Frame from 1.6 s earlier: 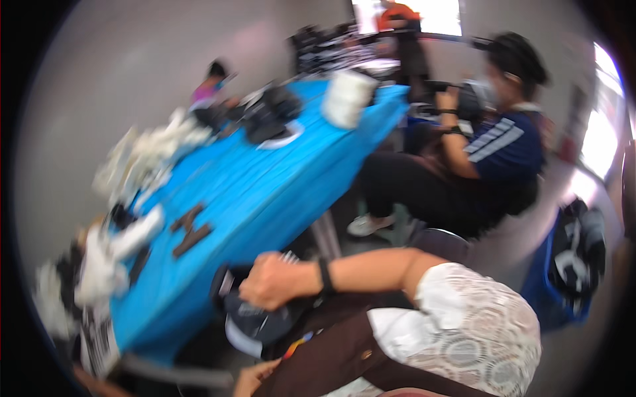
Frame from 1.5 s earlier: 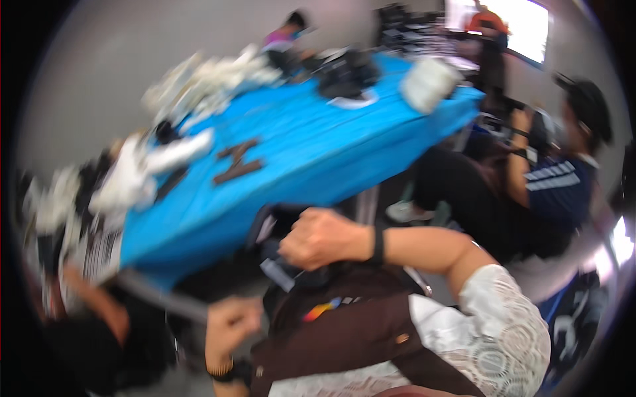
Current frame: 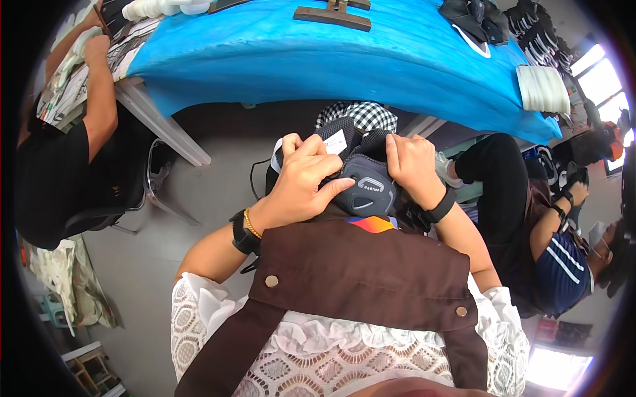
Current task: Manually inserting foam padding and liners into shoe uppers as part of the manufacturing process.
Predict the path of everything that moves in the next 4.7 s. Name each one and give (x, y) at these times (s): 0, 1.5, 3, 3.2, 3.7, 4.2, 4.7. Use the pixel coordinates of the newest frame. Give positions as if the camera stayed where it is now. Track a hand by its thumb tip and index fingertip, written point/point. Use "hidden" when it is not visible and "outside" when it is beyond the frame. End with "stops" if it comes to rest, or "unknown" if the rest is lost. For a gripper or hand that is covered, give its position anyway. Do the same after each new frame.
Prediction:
navy padded shoe upper: (353, 174) (343, 164) (361, 154) (365, 169) (364, 166) (361, 168) (346, 175)
left hand: (350, 182)/(334, 174) (311, 197)/(314, 198) (332, 204)/(332, 180) (330, 209)/(331, 184) (322, 213)/(326, 203) (295, 211)/(304, 187) (289, 208)/(302, 182)
right hand: (387, 137)/(393, 146) (401, 138)/(370, 159) (383, 200)/(379, 194) (388, 225)/(393, 219) (392, 223)/(393, 222) (391, 224)/(383, 224) (378, 222)/(379, 227)

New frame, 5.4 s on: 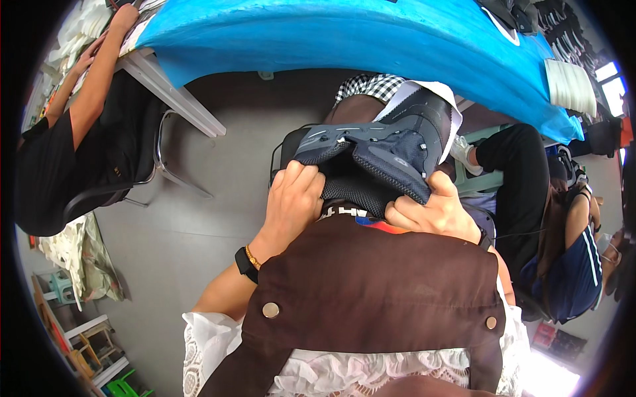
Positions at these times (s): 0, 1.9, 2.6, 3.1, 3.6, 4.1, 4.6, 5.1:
navy padded shoe upper: (378, 154) (413, 45) outside hidden outside outside outside outside
black shoe upper with white edge: (500, 16) (500, 16) (500, 16) (500, 16) (500, 16) (500, 16) (500, 16) (491, 5)
left hand: (314, 188)/(319, 181) (437, 149)/(435, 111) outside unknown
right hand: (403, 202)/(407, 211) (494, 81)/(464, 59) (500, 0)/outside outside outside outside (483, 1)/outside (511, 27)/(512, 22)

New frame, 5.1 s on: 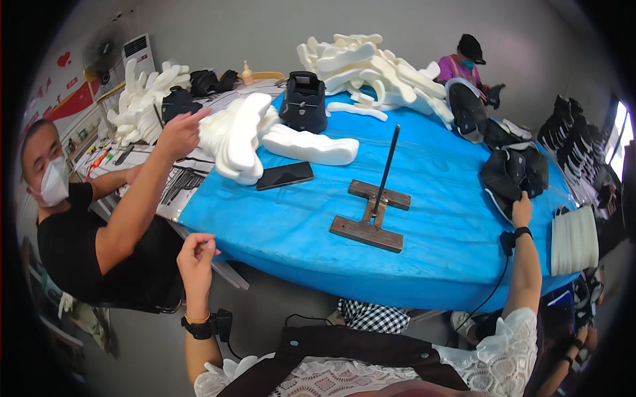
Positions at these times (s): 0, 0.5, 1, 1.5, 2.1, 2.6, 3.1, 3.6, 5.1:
black shoe upper with white edge: (503, 181) (461, 31) (184, 108) (145, 169) stops
black shoe upper with white edge: (467, 109) (467, 109) (467, 109) (467, 109) (467, 109) (467, 109) (465, 105) (471, 111) (382, 132)
dark grey inside-out shoe upper: (502, 134) (502, 134) (502, 134) (502, 134) (502, 134) (502, 134) (502, 134) (502, 134) (460, 184)
left hand: (211, 239)/(213, 237) (285, 233)/(280, 222) (290, 222)/(283, 215) (280, 235)/(279, 227) (269, 247)/(263, 240) unknown
right hand: (520, 199)/(521, 191) (513, 39)/(513, 15) (205, 97)/(207, 88) (469, 137)/(462, 134) (503, 161)/(515, 151) (478, 144)/(481, 137) (462, 126)/(467, 129) (464, 127)/(464, 128) (485, 205)/(507, 183)

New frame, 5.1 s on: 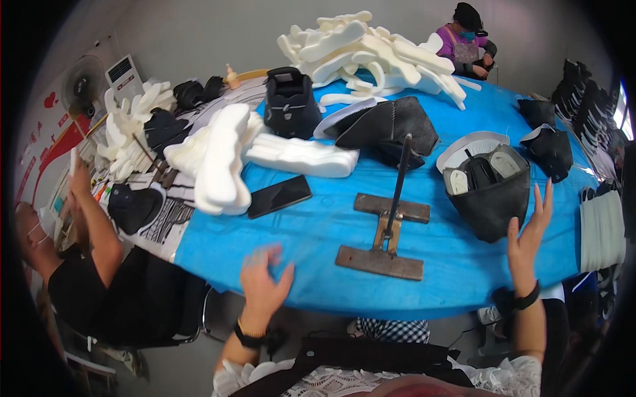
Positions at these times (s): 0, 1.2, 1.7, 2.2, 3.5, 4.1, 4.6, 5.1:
black shoe upper with white edge: (383, 129) (188, 127) stops
dark grey inside-out shoe upper: (485, 189) (471, 191) (476, 203) stops
dark grey inside-out shoe upper: (550, 152) (550, 152) (550, 152) (550, 152) (555, 152) (570, 198) (588, 295) outside
left hand: (288, 264)/(280, 247) (176, 163)/(171, 149) (269, 256)/(257, 232) (354, 280)/(344, 252) (351, 283)/(341, 256) (365, 276)/(353, 252) (390, 372)/(386, 343) (293, 366)/(345, 332)
right hand: (515, 212)/(540, 183) (467, 224)/(505, 198) (482, 230)/(517, 204) (538, 161)/(541, 145) (539, 153)/(540, 152) (596, 194)/(594, 190) unknown

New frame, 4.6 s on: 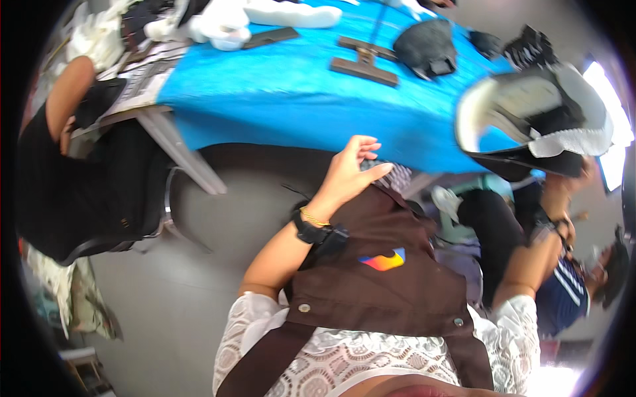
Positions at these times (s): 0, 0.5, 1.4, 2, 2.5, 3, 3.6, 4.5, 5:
dark grey inside-out shoe upper: (532, 121) (406, 186) (412, 211) (413, 195) (408, 193) (408, 198) (408, 205) stops
stack of white foam pads: (225, 24) (225, 24) (225, 24) (225, 11) outside (228, 27) (302, 40) (327, 42) (289, 35)
left hand: (388, 164)/(376, 139) (300, 152)/(338, 132) (336, 57)/(320, 29) (221, 0)/(210, 6) outside (177, 53)/(183, 44) (291, 43)/(283, 23) (316, 63)/(317, 43) (282, 69)/(262, 56)
right hand: (582, 155)/(580, 129) (443, 208)/(442, 167) (432, 151)/(397, 169) (435, 157)/(402, 165) (426, 154)/(394, 166) unknown

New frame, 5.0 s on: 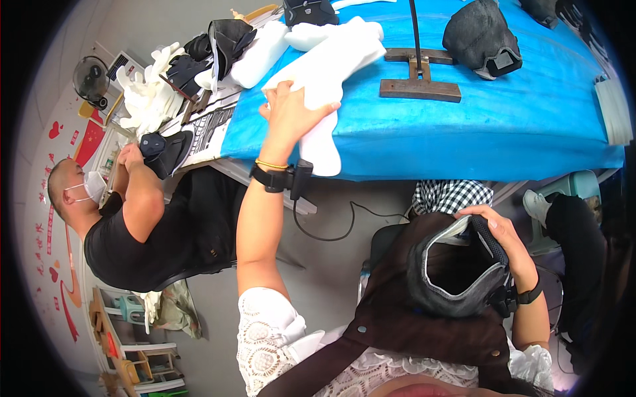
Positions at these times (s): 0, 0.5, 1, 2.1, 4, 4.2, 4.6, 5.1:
dark grey inside-out shoe upper: (460, 266) (462, 275) (449, 275) stops
stack of white foam pads: (326, 66) (263, 58) (244, 100) stops
white foam pad: (320, 144) (280, 118) (313, 120) (429, 124) (290, 220) (311, 211) (365, 248) (385, 243)
left hand: (331, 104)/(308, 92) (269, 79)/(245, 84) (309, 113)/(299, 95) (368, 183)/(328, 192) (290, 231)/(288, 206) (305, 219)/(309, 196) (342, 257)/(380, 215) (360, 256)/(387, 218)
right hand: (494, 215)/(465, 215) (494, 223)/(466, 218) (487, 200)/(471, 189) (516, 188)/(529, 167) unknown

